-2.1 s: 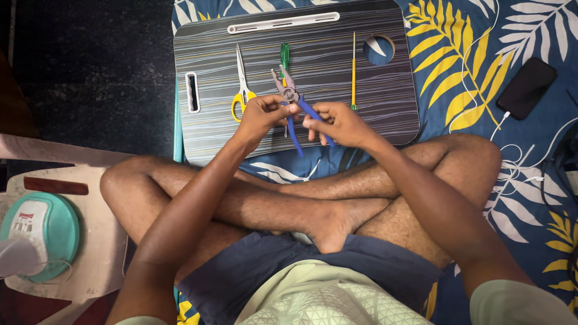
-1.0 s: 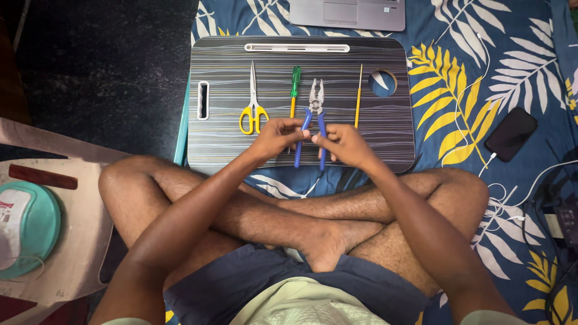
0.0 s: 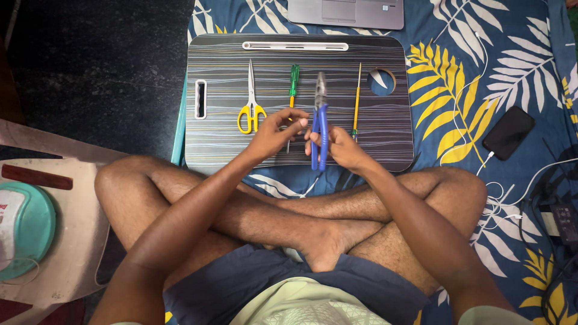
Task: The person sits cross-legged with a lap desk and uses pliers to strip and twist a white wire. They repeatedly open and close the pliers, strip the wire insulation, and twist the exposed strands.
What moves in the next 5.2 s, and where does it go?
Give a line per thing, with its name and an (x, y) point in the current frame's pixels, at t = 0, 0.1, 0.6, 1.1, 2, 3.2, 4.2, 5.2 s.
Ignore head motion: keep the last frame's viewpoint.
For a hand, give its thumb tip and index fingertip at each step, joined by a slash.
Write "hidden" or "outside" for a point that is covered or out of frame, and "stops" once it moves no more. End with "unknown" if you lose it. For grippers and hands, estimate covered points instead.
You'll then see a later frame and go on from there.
blue-handled pliers: (321, 114) (321, 115) (306, 108) (310, 114) (308, 118) (308, 118) (315, 110) (313, 123)
left hand: (303, 122)/(308, 117) (307, 128)/(315, 125) (299, 122)/(300, 117) (304, 130)/(306, 122) (300, 122)/(304, 124) (300, 118)/(304, 122) (306, 130)/(308, 127) (307, 128)/(310, 131)
right hand: (312, 134)/(306, 138) (311, 135)/(304, 141) (337, 110)/(322, 121) (313, 137)/(307, 132) (312, 134)/(308, 130) (308, 136)/(302, 142) (326, 121)/(323, 130) (308, 135)/(302, 143)

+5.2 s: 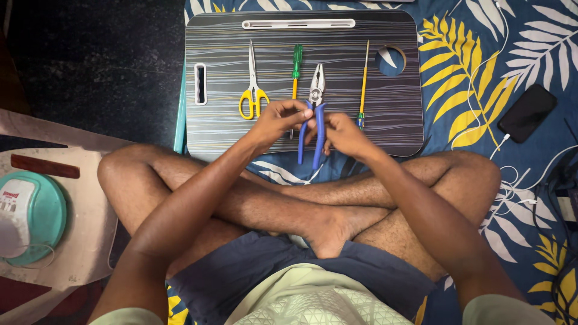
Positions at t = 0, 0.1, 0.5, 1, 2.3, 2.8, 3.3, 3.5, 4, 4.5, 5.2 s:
left hand: (308, 114)/(312, 116) (306, 110)/(308, 112) (304, 111)/(301, 113) (306, 116)/(302, 119) (303, 106)/(302, 114) (310, 116)/(308, 124) (306, 110)/(315, 111) (304, 108)/(310, 115) (306, 112)/(306, 117) (305, 110)/(311, 105) (308, 115)/(311, 112)
right hand: (310, 121)/(304, 130) (324, 105)/(313, 121) (323, 109)/(323, 116) (320, 120)/(321, 124) (321, 116)/(318, 115) (318, 117)/(315, 115) (313, 118)/(305, 123) (311, 120)/(306, 130) (314, 117)/(315, 122) (325, 109)/(325, 117) (318, 113)/(316, 123)

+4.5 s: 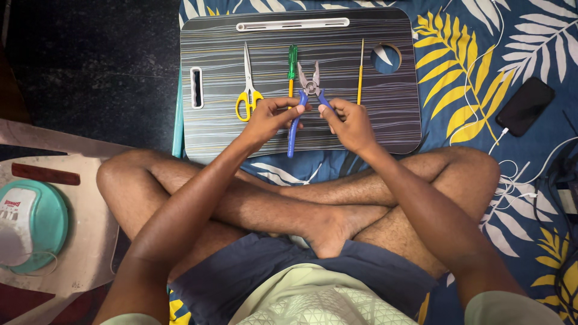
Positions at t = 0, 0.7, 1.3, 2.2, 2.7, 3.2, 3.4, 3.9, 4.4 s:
left hand: (301, 109)/(307, 105) (305, 115)/(307, 111) (308, 112)/(316, 108) (306, 120)/(304, 90) (296, 109)/(301, 91) (301, 105)/(304, 95) (304, 111)/(312, 102) (300, 106)/(307, 101) (301, 105)/(302, 93)
right hand: (321, 108)/(322, 116) (315, 112)/(313, 122) (312, 114)/(305, 122) (317, 113)/(311, 109) (321, 108)/(319, 100) (316, 112)/(307, 104) (312, 116)/(300, 111) (325, 99)/(313, 105) (317, 111)/(313, 109)

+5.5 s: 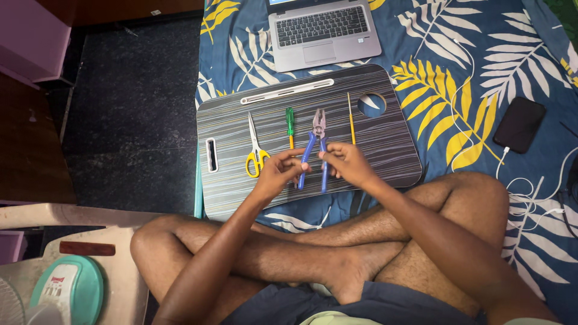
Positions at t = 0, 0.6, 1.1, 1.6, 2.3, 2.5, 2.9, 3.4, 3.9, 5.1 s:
blue-handled pliers: (317, 144) (315, 144) (311, 146) (313, 141) (306, 148) (304, 156) (296, 150) (303, 160) (307, 163) (307, 166)
left hand: (304, 167)/(306, 151) (308, 171)/(308, 156) (305, 172)/(304, 157) (302, 169)/(302, 154) (297, 160)/(300, 149) (299, 161)/(306, 166) (291, 157)/(296, 162) (300, 166)/(303, 166) (300, 167)/(304, 158) (300, 165)/(303, 161)
right hand: (321, 155)/(320, 158) (318, 159)/(317, 157) (317, 164)/(316, 155) (328, 156)/(328, 143) (314, 173)/(305, 156) (305, 182)/(295, 172) (317, 155)/(307, 160) (311, 172)/(310, 171) (312, 171)/(300, 169) (310, 175)/(302, 179)

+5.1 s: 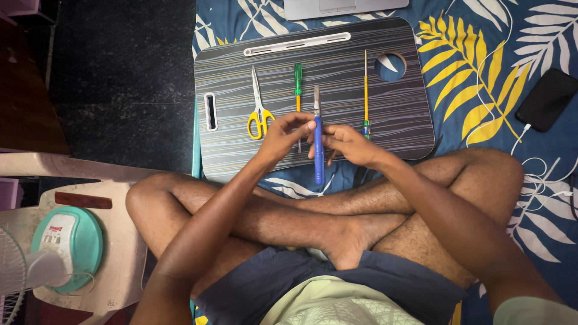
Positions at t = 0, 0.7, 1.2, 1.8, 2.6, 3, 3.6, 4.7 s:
blue-handled pliers: (318, 127) (315, 123) (319, 129) (318, 130) (323, 117) (321, 122) (334, 123) (336, 109)
left hand: (311, 126)/(314, 121) (308, 122)/(305, 125) (313, 132)/(309, 129) (317, 129)/(315, 129) (314, 130)/(318, 126) (313, 132)/(313, 123) (321, 144)/(329, 124) (319, 142)/(319, 125)
right hand: (320, 137)/(311, 141) (325, 127)/(320, 128) (323, 133)/(317, 133) (323, 129)/(311, 133) (345, 109)/(327, 120) (324, 126)/(319, 133) (328, 123)/(321, 140) (335, 112)/(331, 124)

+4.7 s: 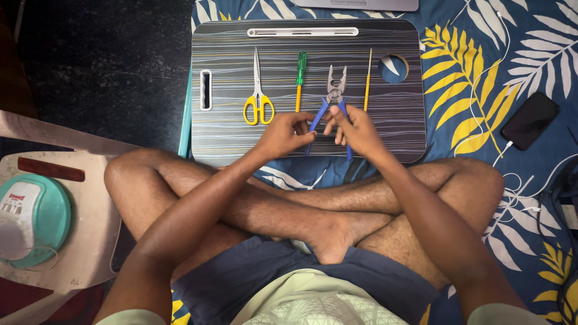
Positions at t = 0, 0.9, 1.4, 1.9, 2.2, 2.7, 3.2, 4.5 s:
left hand: (313, 136)/(315, 119) (321, 140)/(322, 123) (321, 141)/(323, 126) (324, 143)/(324, 130) (320, 139)/(322, 123) (319, 141)/(321, 126) (323, 143)/(324, 130) (317, 133)/(320, 119)
right hand: (334, 107)/(327, 119) (345, 98)/(343, 121) (344, 100)/(346, 122) (344, 101)/(340, 122) (345, 98)/(348, 122) (343, 101)/(346, 124) (341, 102)/(338, 123) (331, 120)/(337, 124)

